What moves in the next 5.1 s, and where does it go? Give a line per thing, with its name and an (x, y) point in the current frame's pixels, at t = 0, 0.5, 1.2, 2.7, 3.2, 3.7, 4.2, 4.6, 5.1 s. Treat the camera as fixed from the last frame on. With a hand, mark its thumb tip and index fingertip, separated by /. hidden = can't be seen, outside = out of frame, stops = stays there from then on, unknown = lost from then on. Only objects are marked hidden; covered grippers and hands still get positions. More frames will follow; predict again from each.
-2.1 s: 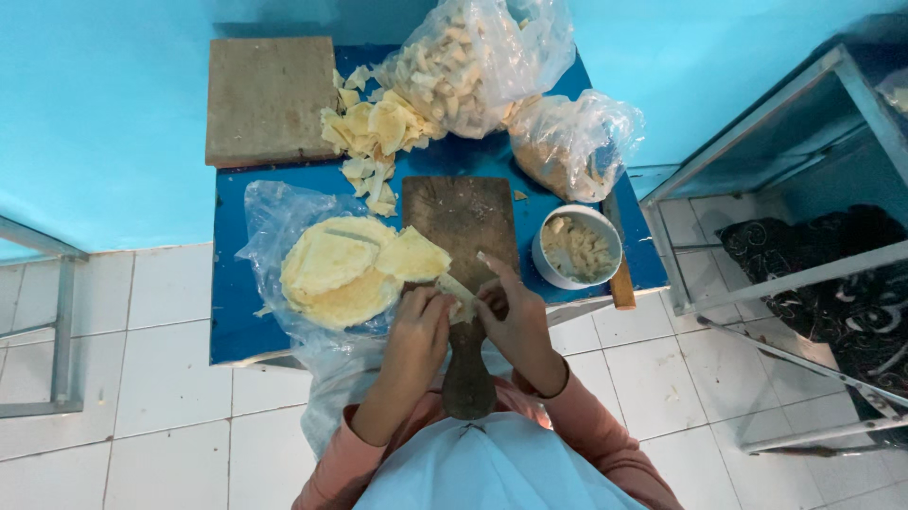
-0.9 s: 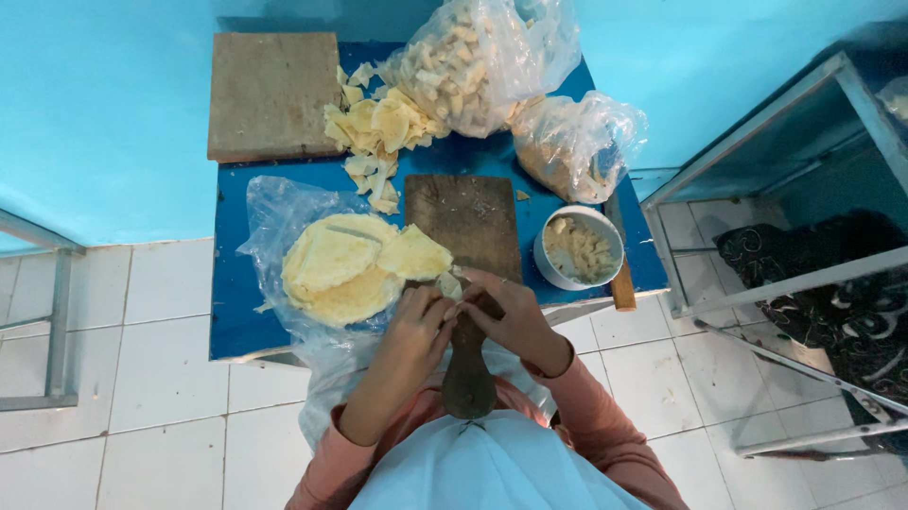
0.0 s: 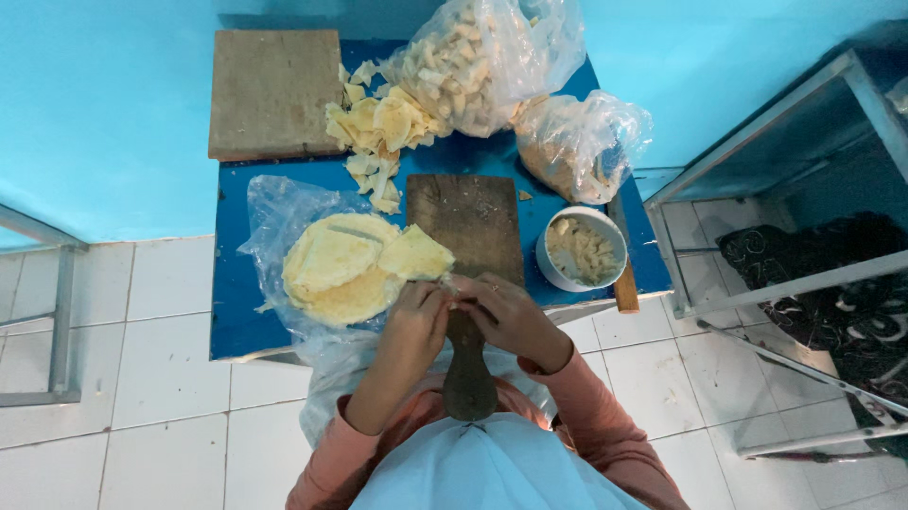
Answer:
stack of yellow wrapper wedges: (416, 254) (416, 254) (416, 254) (415, 258) (395, 261) (428, 271) (407, 281) (393, 282) (429, 286)
thin wrapper wedge: hidden hidden hidden hidden hidden hidden (501, 194) (458, 222) (463, 222)
left hand: (445, 309)/(448, 298) (444, 305)/(448, 293) (439, 296)/(444, 284) (411, 297)/(396, 272) (390, 295)/(384, 279) (426, 288)/(439, 276) (388, 297)/(403, 282) (370, 297)/(389, 270) (410, 306)/(436, 285)
right hand: (465, 311)/(454, 279) (464, 298)/(455, 263) (469, 294)/(451, 265) (539, 130)/(558, 54) (422, 266)/(395, 227) (454, 286)/(467, 231) (505, 215)/(516, 183) (472, 251)/(475, 208) (443, 298)/(451, 270)

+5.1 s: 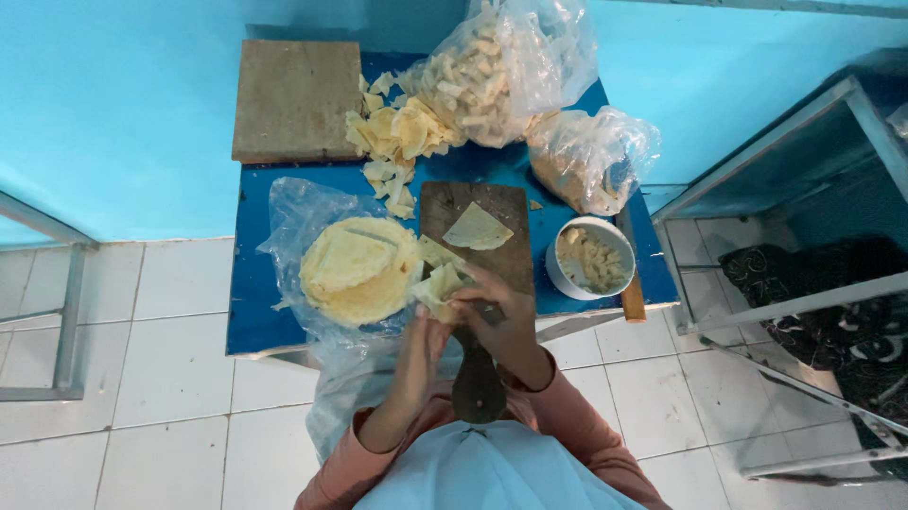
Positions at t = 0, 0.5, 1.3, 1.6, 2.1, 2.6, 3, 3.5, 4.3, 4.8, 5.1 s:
stack of yellow wrapper wedges: (440, 290) (414, 288) (387, 287) (385, 287) (386, 286) (409, 286) (427, 287) (425, 285) (405, 282) (448, 301) (464, 302)
thin wrapper wedge: hidden (514, 204) (491, 227) (491, 227) hidden hidden hidden hidden hidden hidden hidden
small wrapper wedge: (437, 254) (437, 254) (438, 254) (428, 255) (477, 279) hidden hidden hidden hidden hidden hidden
left hand: (420, 310)/(445, 291) (404, 298)/(416, 278) (370, 303)/(380, 275) (368, 303)/(379, 273) (369, 301)/(381, 269) (381, 303)/(412, 276) (393, 309)/(435, 284) (392, 299)/(419, 275) (375, 296)/(402, 264) (441, 312)/(442, 287) (446, 315)/(426, 287)
right hand: (453, 302)/(463, 275) (519, 220)/(528, 196) (444, 273)/(443, 240) (448, 261)/(446, 222) (484, 264)/(479, 224) (435, 323)/(437, 284) (434, 322)/(445, 271) (501, 262)/(506, 220) (490, 266)/(483, 238) (463, 293)/(467, 246) (477, 295)/(468, 247)

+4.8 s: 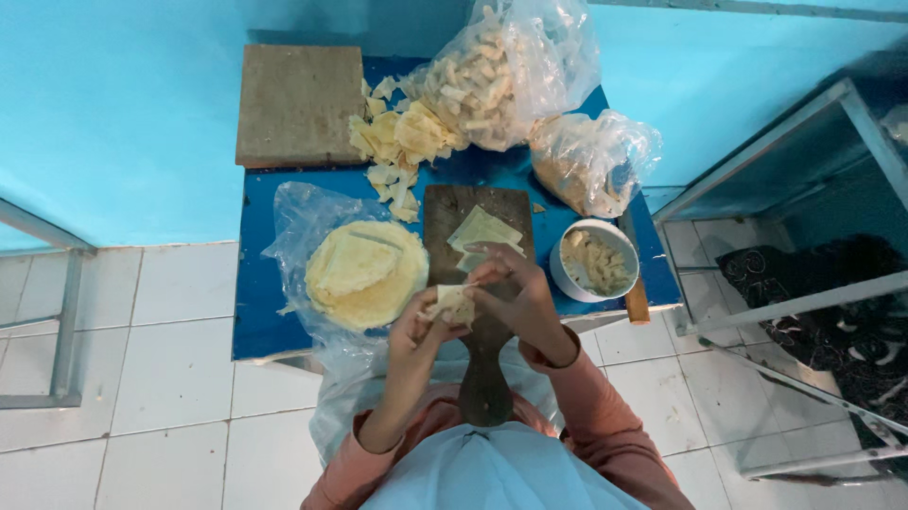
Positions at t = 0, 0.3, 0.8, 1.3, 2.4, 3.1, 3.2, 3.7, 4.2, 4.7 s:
stack of yellow wrapper wedges: (453, 305) (469, 305) (471, 255) hidden hidden hidden hidden hidden hidden hidden
thin yellow wrapper wedge: hidden hidden hidden (346, 266) (446, 287) (491, 272) (494, 271) (485, 260) stops
left hand: (445, 316)/(446, 290) (450, 318)/(430, 290) (366, 311)/(351, 295) (330, 311)/(318, 296) (429, 298)/(437, 267) (483, 286)/(478, 257) (480, 285)/(479, 266) (431, 290)/(425, 270) (372, 287)/(364, 264) (363, 277)/(362, 265)
right hand: (468, 297)/(471, 249) (481, 298)/(473, 250) (466, 235)/(449, 198) (374, 279)/(345, 245) (466, 292)/(475, 251) (501, 275)/(514, 239) (499, 268)/(506, 235) (493, 249)/(501, 211) (483, 297)/(484, 254) (481, 285)/(479, 250)

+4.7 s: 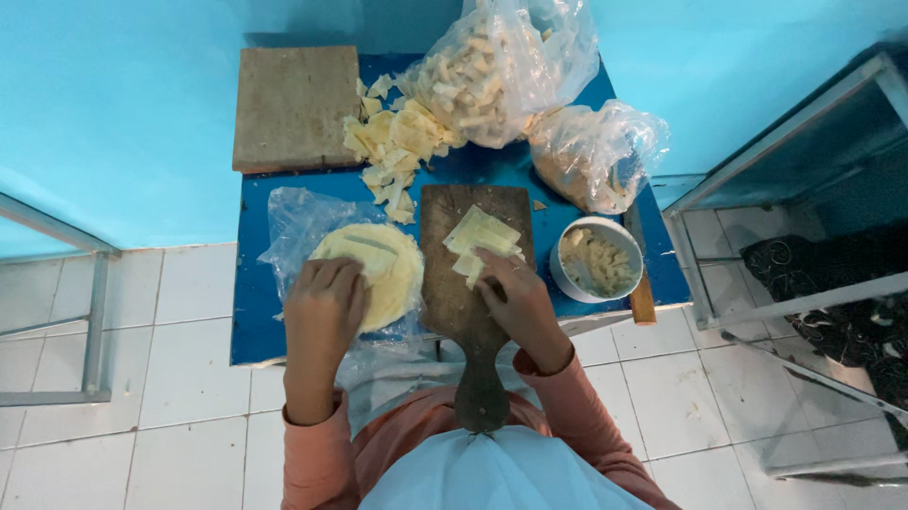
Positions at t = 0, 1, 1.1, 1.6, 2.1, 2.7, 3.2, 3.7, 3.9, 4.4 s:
stack of yellow wrapper wedges: (360, 256) (477, 297) (472, 302) (451, 305) (440, 303) (465, 300) (460, 310) (436, 306) (437, 307) (462, 315)
thin wrapper wedge: hidden hidden hidden (516, 274) (497, 260) stops
left hand: (360, 280)/(358, 268) (474, 312)/(475, 306) (471, 315)/(472, 309) (443, 310)/(440, 309) (432, 311)/(430, 306) (460, 323)/(464, 311) (457, 321)/(453, 316) (429, 312)/(430, 303) (431, 312)/(433, 301) (460, 326)/(463, 309)
right hand: (481, 285)/(477, 250) (498, 336)/(505, 300) (487, 347)/(506, 298) (530, 276)/(546, 242) (503, 287)/(504, 267) (473, 327)/(488, 295) (485, 322)/(496, 278) (512, 298)/(500, 269) (515, 310)/(496, 281) (485, 328)/(492, 287)

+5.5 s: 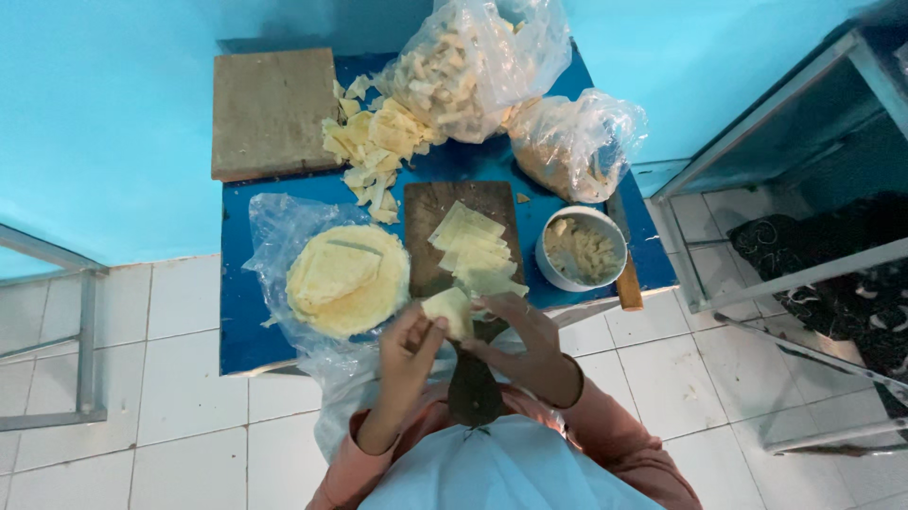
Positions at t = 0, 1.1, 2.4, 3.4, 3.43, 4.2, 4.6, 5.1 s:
round plastic bowl of filling: (582, 248) (582, 248) (582, 248) (582, 248) (582, 248) (580, 247) (580, 248) (537, 279)
stack of yellow wrapper wedges: (448, 312) (467, 323) (475, 321) (491, 320) (491, 320) (491, 320) (491, 320) hidden
left hand: (445, 320)/(446, 320) (456, 330)/(453, 327) (473, 329)/(462, 312) (455, 273)/(444, 273) (454, 274)/(444, 274) (473, 273)/(463, 258) (492, 289)/(485, 275) (472, 294)/(491, 267)
right hand: (469, 338)/(482, 298) (481, 317)/(486, 283) (495, 342)/(510, 289) (582, 287)/(595, 262) (585, 287)/(597, 263) (568, 297)/(573, 251) (584, 296)/(588, 284) (549, 321)/(553, 314)

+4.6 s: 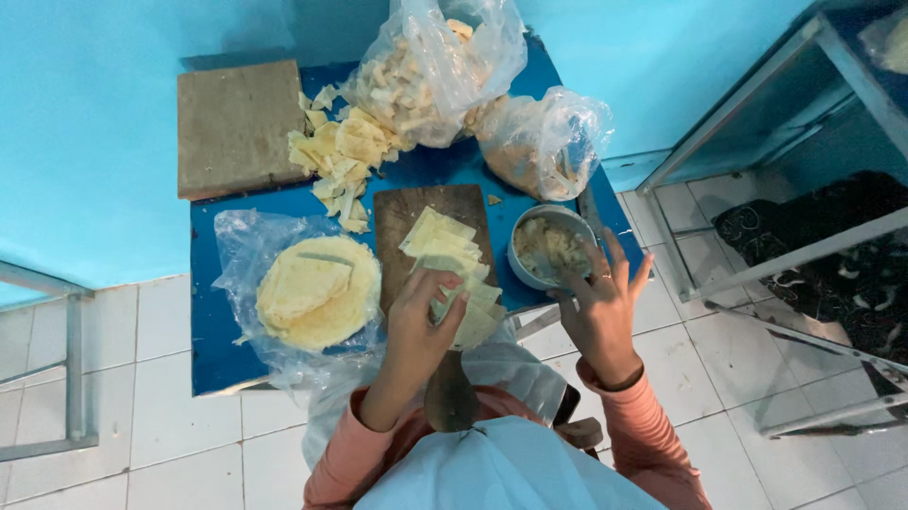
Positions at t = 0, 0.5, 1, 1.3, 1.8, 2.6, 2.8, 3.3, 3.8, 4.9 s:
round plastic bowl of filling: (553, 246) (511, 281) (462, 312) (459, 313) (434, 309) (427, 313) (430, 311) (413, 307) (396, 302) (403, 298)
left hand: (465, 293)/(457, 280) (448, 299)/(469, 270) (433, 355)/(450, 255) (429, 343)/(449, 250) (391, 343)/(413, 257) (409, 364)/(404, 254) (403, 361)/(408, 254) (392, 354)/(391, 246) (370, 355)/(367, 249) (387, 344)/(368, 250)
right hand: (561, 294)/(564, 282) (526, 322)/(528, 315) (457, 358)/(462, 283) (452, 378)/(461, 313) (465, 396)/(460, 337) (470, 408)/(472, 336) (478, 399)/(480, 330) (509, 368)/(465, 323) (482, 377)/(471, 324) (476, 370)/(472, 314)

